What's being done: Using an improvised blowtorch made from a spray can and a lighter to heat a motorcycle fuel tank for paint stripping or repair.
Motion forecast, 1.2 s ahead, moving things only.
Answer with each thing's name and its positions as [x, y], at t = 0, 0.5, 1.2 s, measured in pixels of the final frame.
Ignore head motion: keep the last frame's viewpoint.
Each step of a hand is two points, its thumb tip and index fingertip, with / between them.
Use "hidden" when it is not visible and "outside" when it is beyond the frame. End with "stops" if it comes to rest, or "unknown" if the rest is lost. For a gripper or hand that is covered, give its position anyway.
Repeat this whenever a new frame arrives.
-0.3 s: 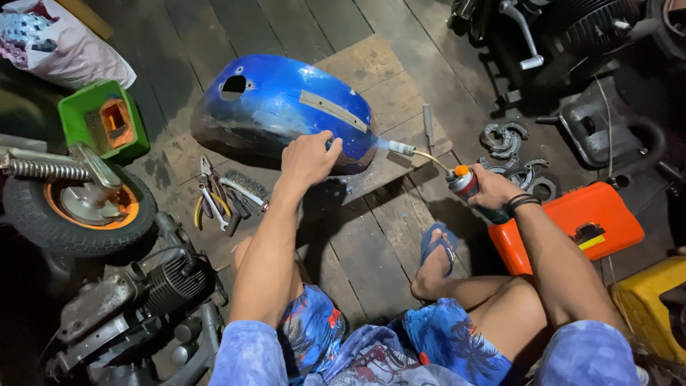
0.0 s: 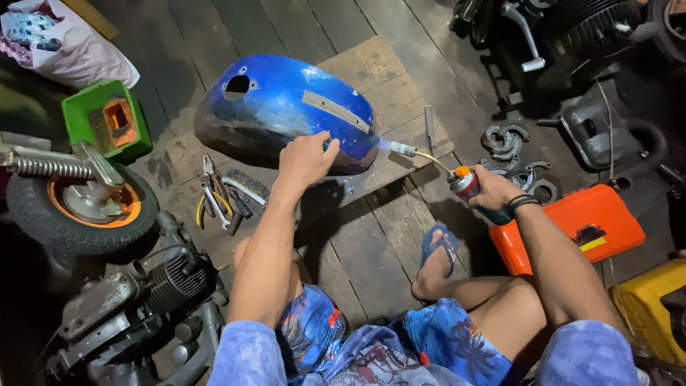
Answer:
gas canister blowtorch: [464, 183] [464, 182] [450, 177]
small blue-handled tool: [326, 145] [324, 145] [287, 153]
left hand: [338, 143]/[328, 153] [337, 142]/[328, 149] [297, 147]/[282, 165]
right hand: [469, 206]/[469, 171] [470, 206]/[469, 170] [455, 200]/[451, 165]

